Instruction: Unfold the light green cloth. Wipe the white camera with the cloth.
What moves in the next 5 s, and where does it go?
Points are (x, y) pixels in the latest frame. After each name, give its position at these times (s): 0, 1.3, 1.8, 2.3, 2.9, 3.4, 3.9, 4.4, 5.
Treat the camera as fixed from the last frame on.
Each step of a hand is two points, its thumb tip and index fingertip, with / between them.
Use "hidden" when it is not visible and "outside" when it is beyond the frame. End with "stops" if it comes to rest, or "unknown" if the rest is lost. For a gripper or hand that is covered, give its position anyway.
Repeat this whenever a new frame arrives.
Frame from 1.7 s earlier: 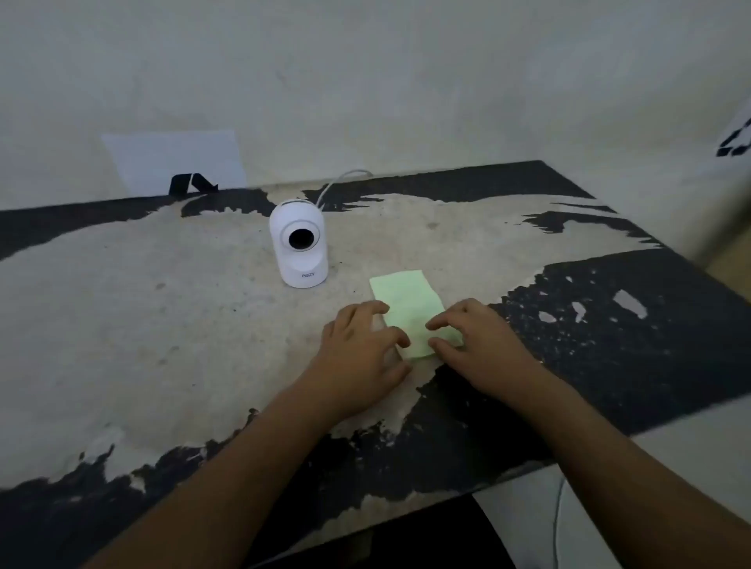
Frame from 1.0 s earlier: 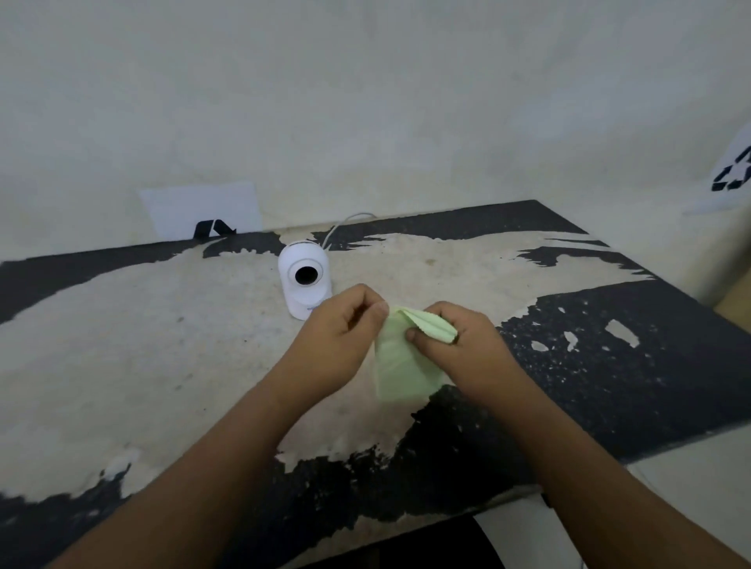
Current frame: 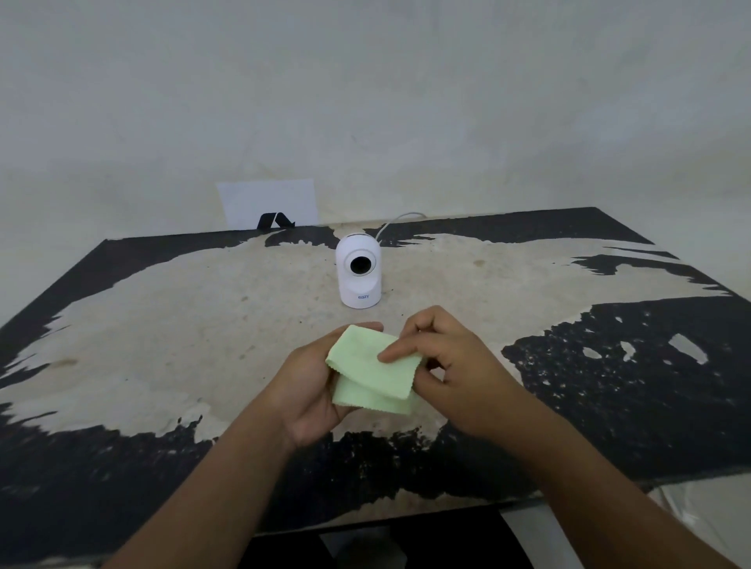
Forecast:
light green cloth: (374, 368) (391, 279) (373, 247) (371, 245) (384, 259) (376, 297) (325, 286) (330, 266) (332, 264)
left hand: (358, 334)/(382, 331) (369, 299)/(336, 260) (369, 292)/(339, 259) (368, 291)/(345, 266) (370, 293)/(339, 262) (335, 290)/(330, 264) (308, 278)/(312, 279) (336, 267)/(344, 252) (337, 260)/(350, 269)
right hand: (410, 368)/(374, 364) (390, 277)/(384, 272) (354, 246)/(367, 225) (344, 245)/(372, 225) (364, 258)/(369, 242) (383, 288)/(364, 281) (396, 255)/(388, 247) (375, 247)/(373, 241) (376, 248)/(374, 244)

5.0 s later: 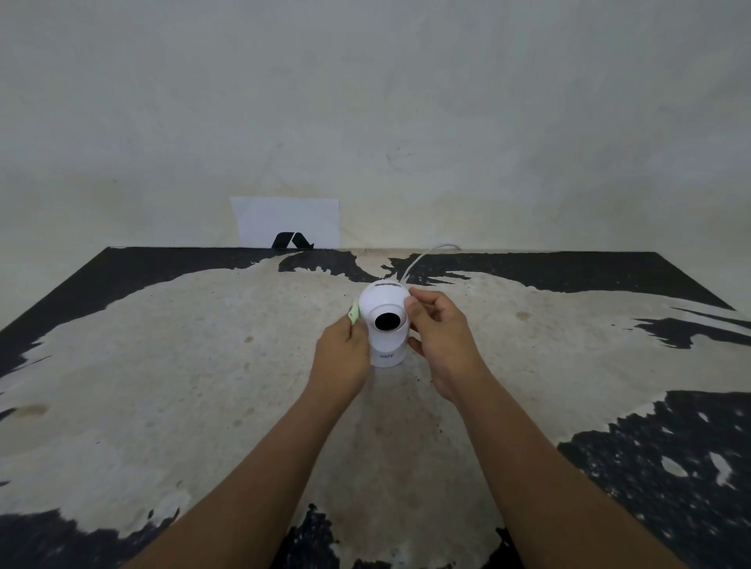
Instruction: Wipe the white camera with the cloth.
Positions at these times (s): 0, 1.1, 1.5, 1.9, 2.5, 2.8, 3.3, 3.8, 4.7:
light green cloth: (353, 314) (364, 343) (399, 345) (428, 254) (362, 280) (373, 288) (387, 285) (407, 290) (387, 347)
left hand: (360, 314)/(375, 324) (366, 349)/(373, 375) (396, 311)/(401, 313) (392, 356)/(346, 293) (394, 350)/(363, 312) (382, 344)/(366, 320) (389, 343)/(366, 313) (394, 352)/(365, 313) (370, 338)/(368, 337)
right hand: (408, 300)/(405, 292) (410, 303)/(405, 294) (404, 333)/(396, 329) (440, 255)/(436, 262) (370, 271)/(364, 273) (356, 313)/(369, 284) (375, 300)/(385, 277) (400, 295)/(393, 299) (425, 303)/(421, 306)

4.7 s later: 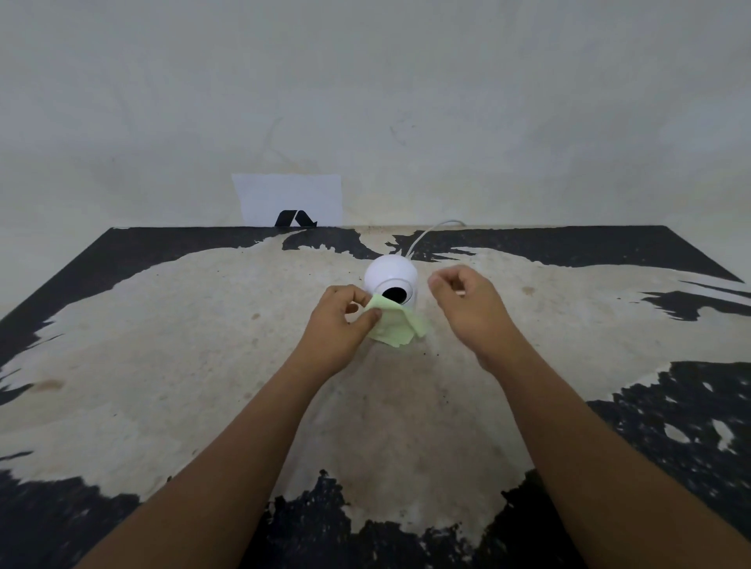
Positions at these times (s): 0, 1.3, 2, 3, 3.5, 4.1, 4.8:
light green cloth: (393, 321) (391, 327) (417, 326) (376, 348) (374, 347) (363, 336) (407, 330)
left hand: (377, 313)/(374, 312) (376, 305)/(366, 293) (414, 307)/(369, 286) (369, 279)/(369, 300) (369, 276)/(368, 298) (369, 276)/(365, 300) (369, 276)/(370, 294)
right hand: (431, 277)/(427, 279) (404, 264)/(399, 258) (405, 266)/(400, 259) (380, 336)/(412, 255) (381, 337)/(412, 257) (364, 322)/(414, 259) (413, 315)/(414, 267)

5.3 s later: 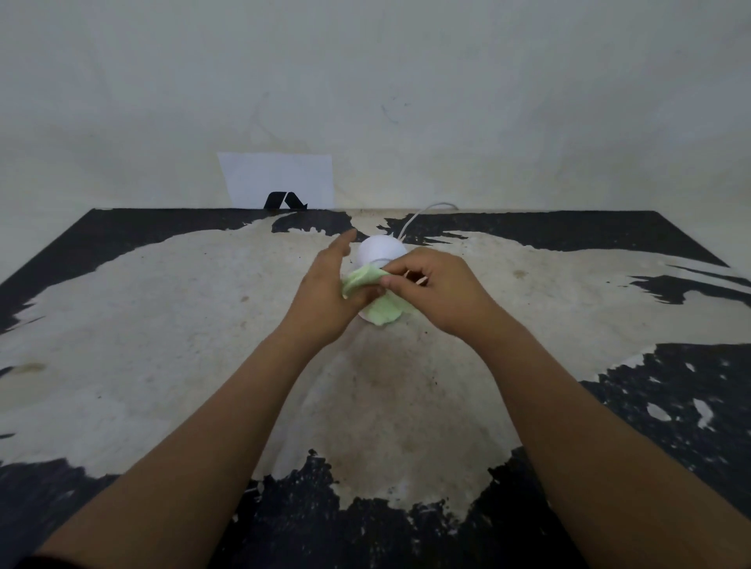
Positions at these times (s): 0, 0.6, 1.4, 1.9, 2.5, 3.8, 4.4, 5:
light green cloth: (378, 293) (384, 273) (371, 278) (394, 292) (380, 288) (378, 237) (385, 229) (424, 299)
left hand: (381, 287)/(359, 236) (377, 265)/(366, 245) (368, 268)/(368, 247) (398, 283)/(367, 243) (384, 281)/(364, 244) (361, 252)/(355, 253) (365, 251)/(373, 224) (366, 253)/(375, 231)
right hand: (386, 275)/(377, 274) (402, 240)/(391, 239) (400, 242)/(393, 239) (399, 241)/(392, 240) (410, 247)/(391, 239) (373, 237)/(370, 236) (388, 191)/(366, 238) (431, 285)/(418, 282)

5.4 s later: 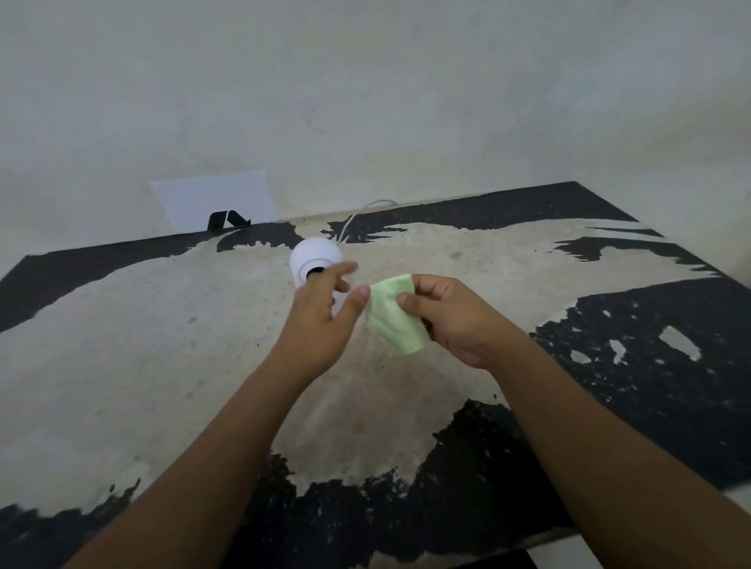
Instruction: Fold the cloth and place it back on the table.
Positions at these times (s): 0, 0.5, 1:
light green cloth: (395, 314) (414, 331) (427, 343)
left hand: (365, 291)/(363, 278) (425, 333)/(415, 336) (415, 344)/(423, 348)
right hand: (399, 301)/(384, 296) (432, 302)/(428, 325) (428, 327)/(428, 331)

